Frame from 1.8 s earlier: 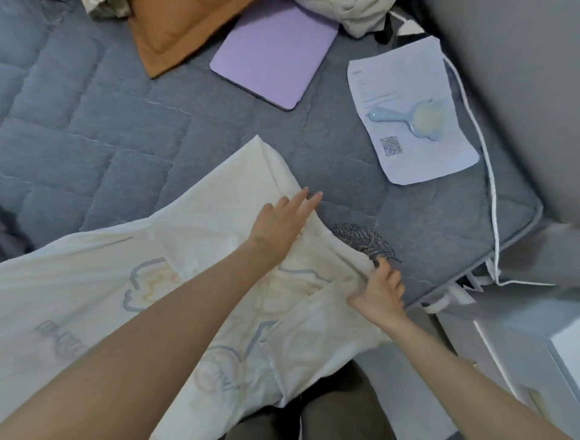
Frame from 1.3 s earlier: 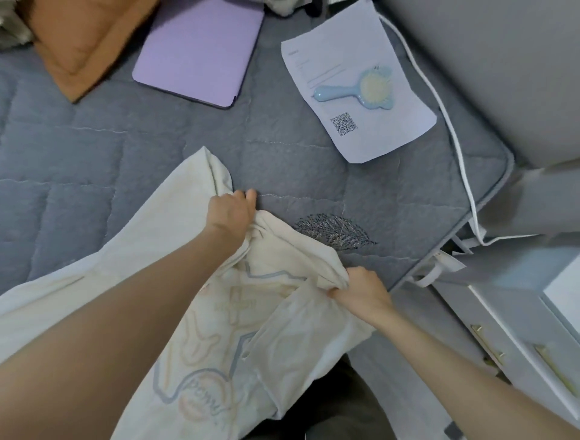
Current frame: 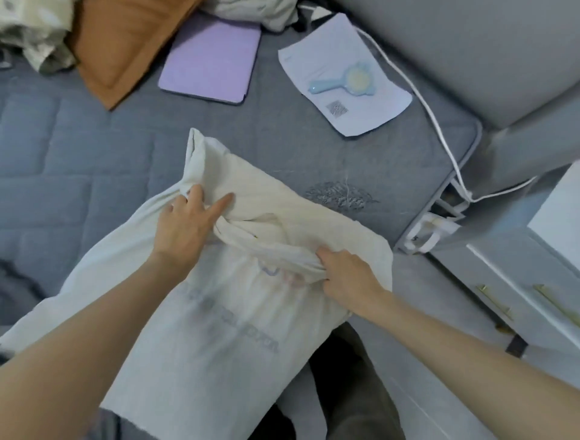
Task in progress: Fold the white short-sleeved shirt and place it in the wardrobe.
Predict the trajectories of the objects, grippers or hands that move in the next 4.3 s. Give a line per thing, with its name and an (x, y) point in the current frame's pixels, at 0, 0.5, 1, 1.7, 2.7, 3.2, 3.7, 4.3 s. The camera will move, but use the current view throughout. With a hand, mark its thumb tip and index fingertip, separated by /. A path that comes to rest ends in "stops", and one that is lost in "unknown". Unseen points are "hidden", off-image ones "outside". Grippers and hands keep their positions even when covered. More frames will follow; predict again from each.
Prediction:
white short-sleeved shirt: (231, 290) (198, 311) (227, 298) (253, 256) (246, 272) (239, 278) (232, 287) (240, 282)
left hand: (196, 225)/(226, 190) (141, 285)/(157, 262) (222, 222)/(256, 186) (228, 174)/(251, 153) (146, 262)/(183, 223) (140, 304)/(153, 249) (211, 319)/(187, 327) (174, 283)/(188, 290)
right hand: (326, 278)/(321, 265) (244, 350)/(258, 358) (320, 275)/(326, 239) (345, 229)/(350, 229) (314, 347)/(309, 334) (301, 381)/(305, 333) (257, 260)/(271, 230) (219, 219)/(237, 227)

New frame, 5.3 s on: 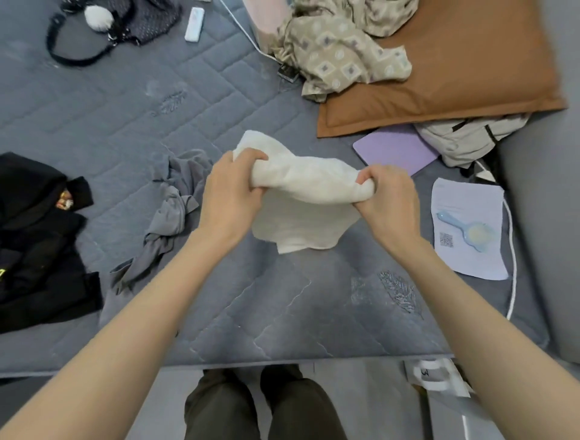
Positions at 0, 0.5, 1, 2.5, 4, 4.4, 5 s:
white short-sleeved shirt: (304, 191) (302, 251) (297, 272) (134, 407) hidden hidden hidden
left hand: (261, 185)/(263, 155) (264, 289)/(265, 275) (273, 253)/(259, 245) outside unknown
right hand: (356, 192)/(356, 185) (350, 294)/(341, 286) (330, 270)/(340, 265) (152, 372)/(168, 368) unknown

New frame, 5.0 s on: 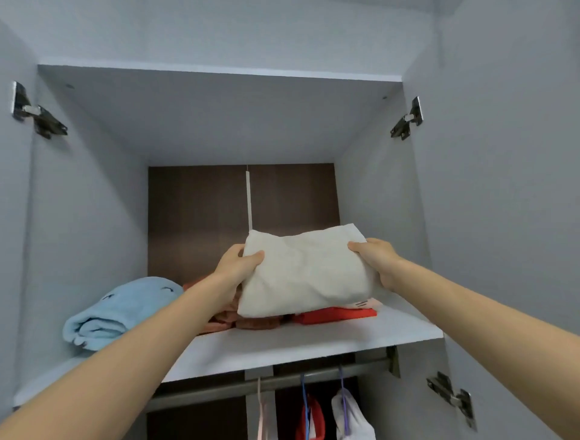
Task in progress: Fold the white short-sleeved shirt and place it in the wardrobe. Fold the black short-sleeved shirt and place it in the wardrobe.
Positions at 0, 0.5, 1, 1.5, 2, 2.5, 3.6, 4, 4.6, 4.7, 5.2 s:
white short-sleeved shirt: (306, 272) (234, 250) (232, 288) (230, 284) (231, 284) (231, 284) hidden hidden hidden hidden hidden
left hand: (261, 249)/(255, 247) (201, 237)/(197, 234) (221, 271)/(228, 267) (215, 273)/(221, 274) (234, 263)/(239, 249) (290, 382)/(289, 340) unknown
right hand: (348, 244)/(349, 246) (267, 238)/(267, 240) (241, 271)/(236, 270) (252, 273)/(245, 272) (290, 276)/(279, 268) (398, 407)/(377, 387) unknown

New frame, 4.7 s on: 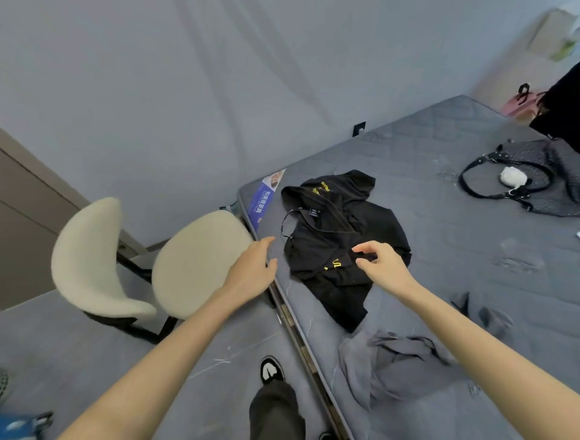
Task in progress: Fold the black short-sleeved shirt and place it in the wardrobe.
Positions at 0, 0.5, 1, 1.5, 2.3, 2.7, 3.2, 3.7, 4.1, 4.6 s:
black garment with yellow lettering: (328, 229) (328, 229) (322, 222) (323, 223) (295, 194) (211, 252) (181, 410) outside outside outside
left hand: (273, 258)/(272, 235) (275, 204)/(286, 193) (285, 210)/(302, 203) (299, 197)/(300, 196) (253, 175)/(253, 174) (180, 219)/(174, 227) (127, 380)/(144, 388) outside/(169, 438) outside outside
right hand: (358, 261)/(351, 250) (325, 209)/(326, 206) (309, 223)/(316, 220) (325, 217)/(332, 218) (311, 177)/(319, 177) (244, 194)/(266, 203) (145, 392)/(163, 378) outside/(172, 438) outside outside

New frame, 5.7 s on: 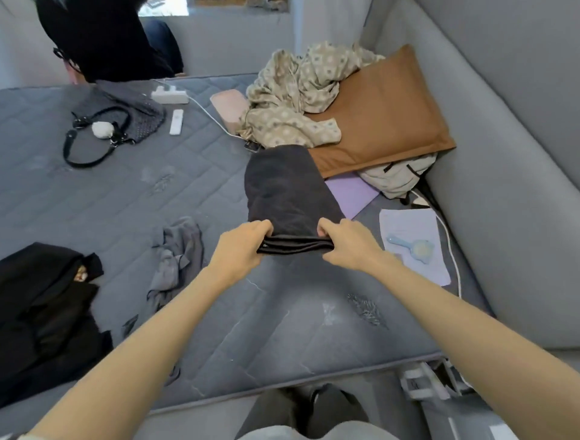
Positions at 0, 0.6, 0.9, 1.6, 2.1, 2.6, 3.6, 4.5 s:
black garment with yellow lettering: (292, 200) (299, 287) (297, 275) (299, 274) (299, 283) (304, 302) (301, 302) (250, 386)
left hand: (259, 246)/(265, 236) (281, 360)/(280, 347) (282, 304)/(274, 297) (286, 341)/(288, 302) (275, 318)/(280, 321) (267, 278)/(255, 264) (284, 290)/(270, 274) (216, 418)/(186, 421)
right hand: (328, 252)/(325, 235) (329, 355)/(323, 345) (321, 303)/(318, 294) (324, 341)/(309, 300) (336, 320)/(322, 312) (336, 286)/(332, 271) (316, 296)/(335, 280) (252, 357)/(239, 320)

